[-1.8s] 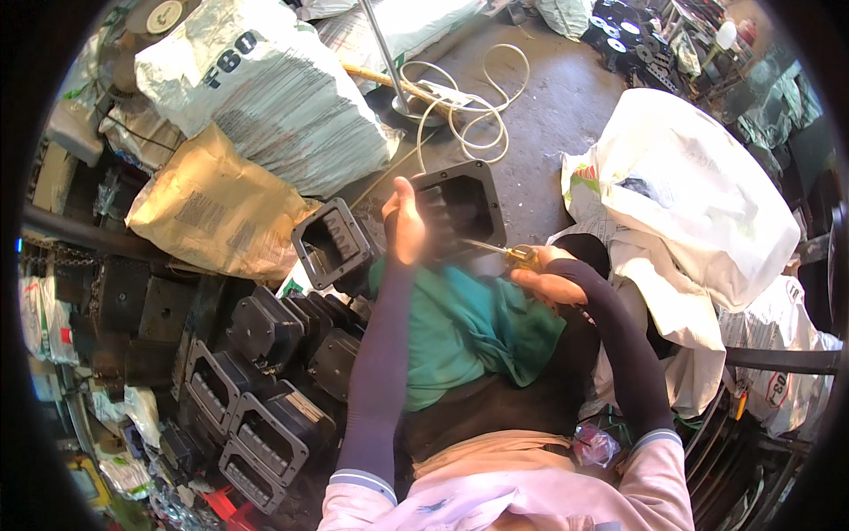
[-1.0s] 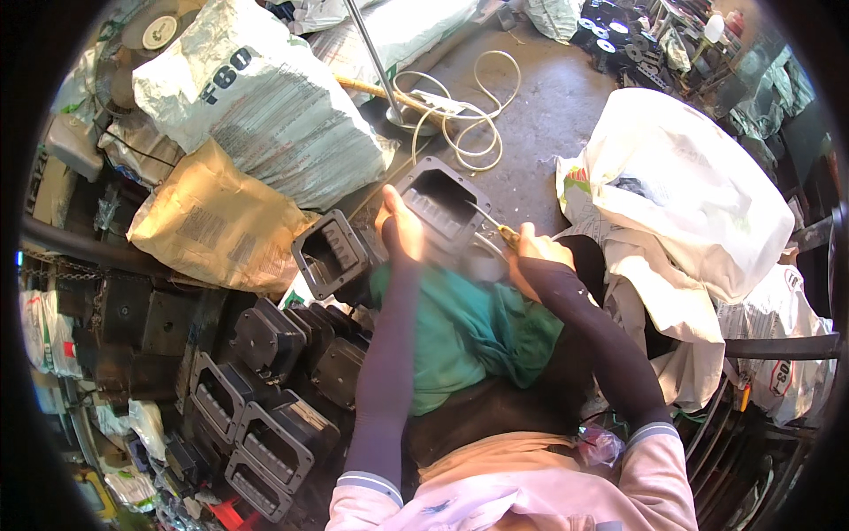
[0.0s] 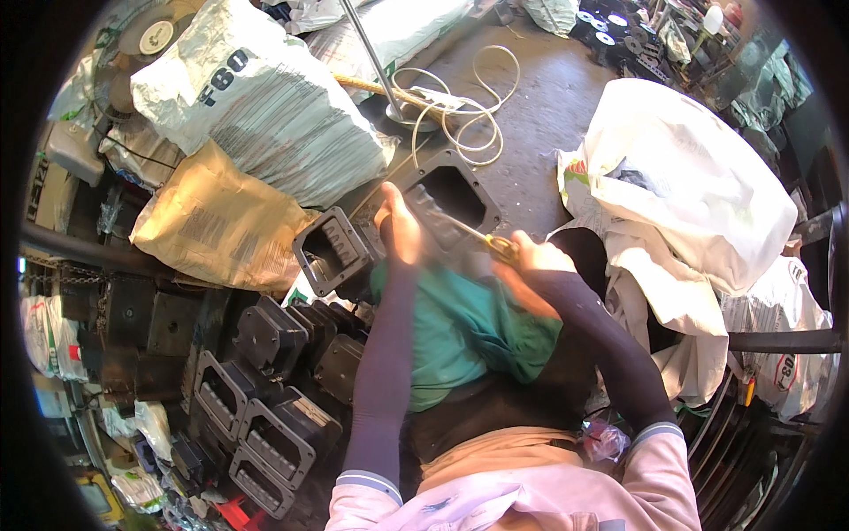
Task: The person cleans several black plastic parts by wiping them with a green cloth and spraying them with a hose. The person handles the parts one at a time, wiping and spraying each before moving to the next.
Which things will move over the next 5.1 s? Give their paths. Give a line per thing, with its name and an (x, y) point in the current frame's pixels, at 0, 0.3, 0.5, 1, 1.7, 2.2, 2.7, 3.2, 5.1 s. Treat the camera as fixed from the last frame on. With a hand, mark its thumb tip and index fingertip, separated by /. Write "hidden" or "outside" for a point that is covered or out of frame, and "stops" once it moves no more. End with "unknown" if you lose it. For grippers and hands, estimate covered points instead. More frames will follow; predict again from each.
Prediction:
black plastic housing: (448, 206) (441, 205) (438, 205) (450, 212) (442, 210) (442, 210) (435, 197) (446, 249) (467, 243)
brass spray gun with hose: (501, 247) (494, 270) (529, 264) (520, 259) (517, 252) (497, 216) (545, 264) (514, 330) (514, 330)
left hand: (383, 180)/(408, 209) (376, 183)/(401, 209) (375, 185)/(396, 217) (382, 183)/(415, 203) (371, 186)/(409, 207) (385, 184)/(403, 204) (364, 193)/(381, 190) (377, 234)/(415, 230) (393, 260)/(424, 254)
right hand: (496, 271)/(515, 251) (494, 288)/(512, 270) (522, 291)/(539, 273) (517, 279)/(534, 265) (508, 270)/(518, 256) (490, 238)/(513, 225) (536, 273)/(547, 259) (494, 282)/(487, 235) (534, 273)/(537, 255)

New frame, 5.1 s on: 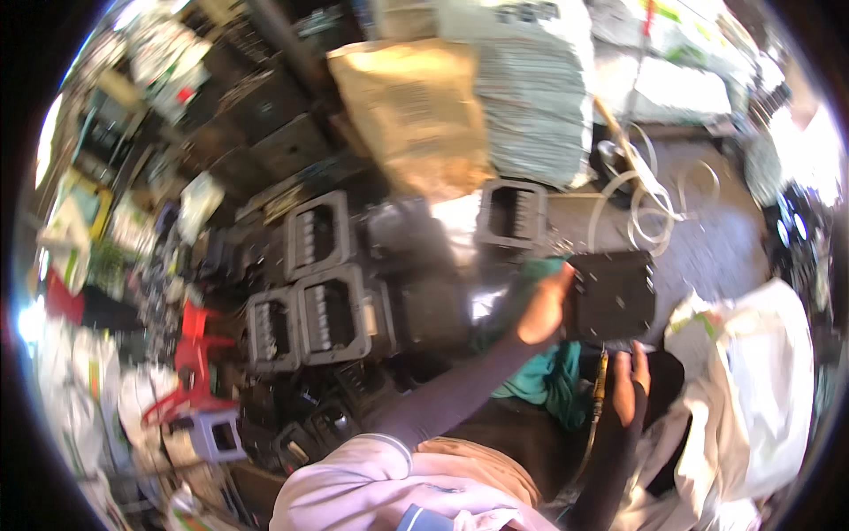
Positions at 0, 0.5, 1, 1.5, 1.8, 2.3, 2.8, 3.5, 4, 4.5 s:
black plastic housing: (612, 297) (608, 306) (261, 326) (229, 391) (247, 397) hidden hidden hidden hidden hidden
black plastic housing: (512, 218) (512, 218) (512, 218) (512, 218) (512, 218) (512, 218) (512, 218) (506, 204) (620, 270) (617, 257)
left hand: (563, 261)/(583, 278) (587, 364)/(560, 281) (329, 407)/(215, 320) (222, 379)/(204, 382) (245, 381)/(234, 391) (245, 382)/(238, 389) (201, 380)/(199, 363) (491, 213)/(489, 219) (601, 230)/(600, 241) (606, 245)/(607, 233)
right hand: (629, 360)/(637, 349) (654, 317)/(663, 290) (618, 291)/(614, 269) (642, 301)/(640, 298) (649, 312)/(648, 310) (641, 324)/(644, 321) (583, 343)/(590, 338) (561, 345)/(569, 340) (649, 301)/(630, 284) (602, 299)/(594, 284)

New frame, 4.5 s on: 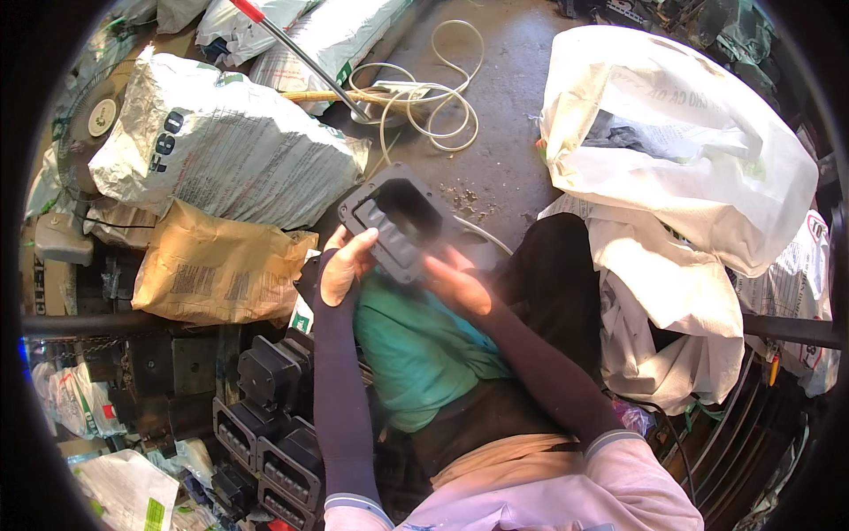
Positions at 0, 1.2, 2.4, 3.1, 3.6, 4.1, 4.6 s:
black plastic housing: (395, 226) (360, 193) (367, 183) (359, 191) (354, 199) (366, 189) (372, 190)
brass spray gun with hose: hidden (445, 250) (391, 190) (438, 191) (451, 210) (400, 210) (415, 195)
left hand: (374, 232)/(374, 214) (353, 198)/(360, 199) (365, 197)/(346, 196) (355, 202)/(333, 208) (347, 201)/(336, 211) (362, 199)/(343, 203) (365, 198)/(343, 203)
right hand: (433, 261)/(423, 250) (441, 275)/(452, 248) (395, 209)/(406, 183) (433, 217)/(449, 193) (446, 238)/(462, 217) (398, 236)/(412, 209) (414, 219)/(432, 196)

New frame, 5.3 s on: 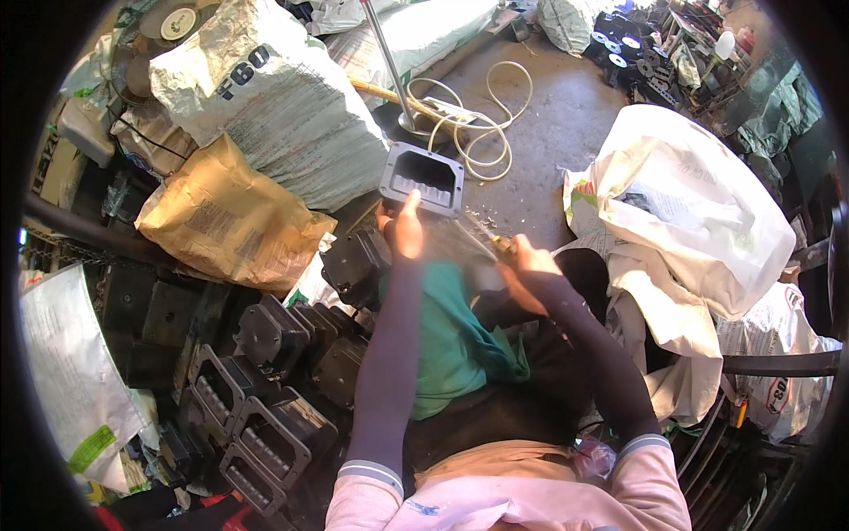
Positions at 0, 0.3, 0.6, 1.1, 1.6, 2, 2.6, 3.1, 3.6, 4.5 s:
black plastic housing: (422, 186) (426, 182) (428, 182) (438, 181) (441, 184) (440, 182) (434, 179) (432, 182) (421, 184) (436, 184)
brass spray gun with hose: (505, 248) (483, 233) (482, 228) (465, 207) (480, 185) (492, 184) (516, 226) (465, 211) (493, 228) (467, 202)
left hand: (414, 189)/(399, 187) (415, 189)/(400, 185) (418, 190)/(403, 189) (427, 192)/(408, 188) (433, 191)/(412, 181) (430, 191)/(414, 180) (424, 190)/(402, 178) (420, 190)/(404, 187) (414, 190)/(390, 192) (425, 191)/(404, 189)
right hand: (495, 267)/(511, 249) (475, 259)/(490, 236) (472, 249)/(484, 228) (456, 235)/(472, 217) (468, 209)/(486, 199) (476, 208)/(494, 193) (507, 247)/(521, 226) (472, 231)/(481, 217) (492, 247)/(506, 234) (469, 221)/(483, 210)

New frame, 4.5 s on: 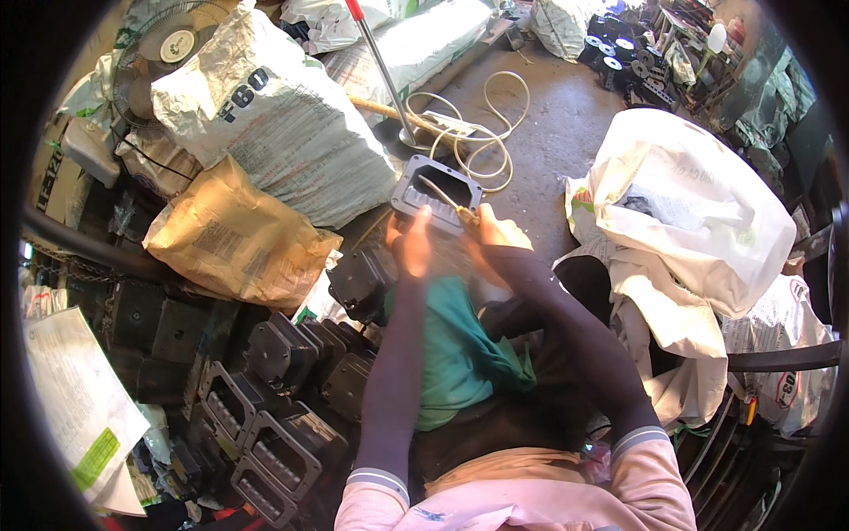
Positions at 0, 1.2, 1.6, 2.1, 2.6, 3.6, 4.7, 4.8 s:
black plastic housing: (436, 199) (426, 198) (435, 194) (456, 201) (457, 214) (453, 216) (463, 228) (462, 225)
brass spray gun with hose: (467, 216) (518, 261) (518, 252) (513, 213) (524, 256) (501, 265) (525, 247) (523, 230)
left hand: (426, 207)/(406, 206) (414, 205)/(406, 199) (417, 205)/(411, 199) (417, 203)/(425, 192) (418, 203)/(421, 192) (410, 207)/(414, 198) (411, 201)/(442, 202) (411, 201)/(444, 204)
right hand: (470, 235)/(483, 223) (512, 278)/(526, 259) (511, 272)/(524, 248) (501, 225)/(505, 227) (514, 276)/(514, 273) (495, 290)/(503, 263) (514, 261)/(516, 263) (509, 247)/(510, 247)

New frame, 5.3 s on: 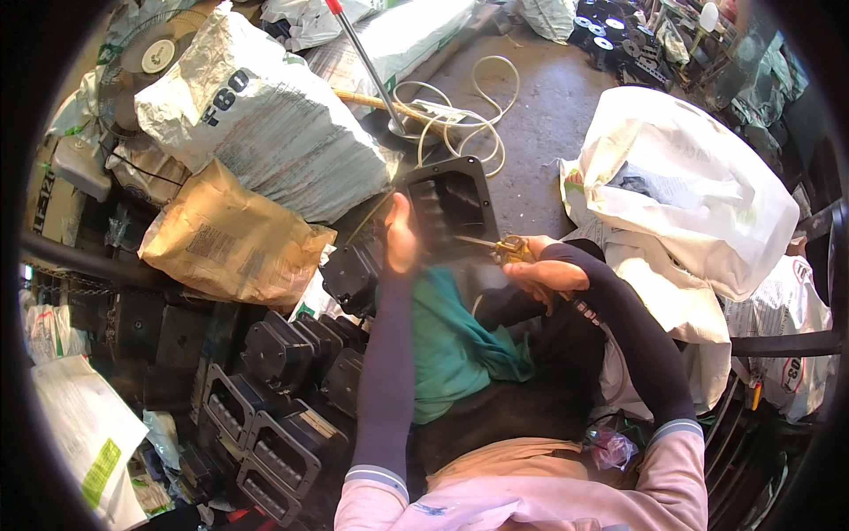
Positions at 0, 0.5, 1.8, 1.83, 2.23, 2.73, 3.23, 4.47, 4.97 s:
black plastic housing: (446, 211) (446, 208) (437, 205) (440, 205) (448, 191) (494, 194) (430, 242) (482, 319) (502, 314)
brass spray gun with hose: (513, 248) (504, 204) (520, 216) (522, 228) (485, 323) hidden hidden hidden hidden
left hand: (386, 193)/(421, 187) (388, 192)/(428, 193) (422, 197)/(402, 188) (425, 196)/(395, 187) (471, 212)/(428, 182) (445, 227)/(439, 207) (382, 249)/(405, 221) (435, 309)/(451, 287) (460, 311)/(469, 272)
right hand: (506, 266)/(507, 267) (491, 222)/(491, 218) (513, 238)/(527, 227) (515, 244)/(528, 233) (526, 200)/(507, 204) (543, 204)/(534, 200) (515, 365)/(510, 353) (384, 123)/(386, 107) (183, 295)/(186, 276)

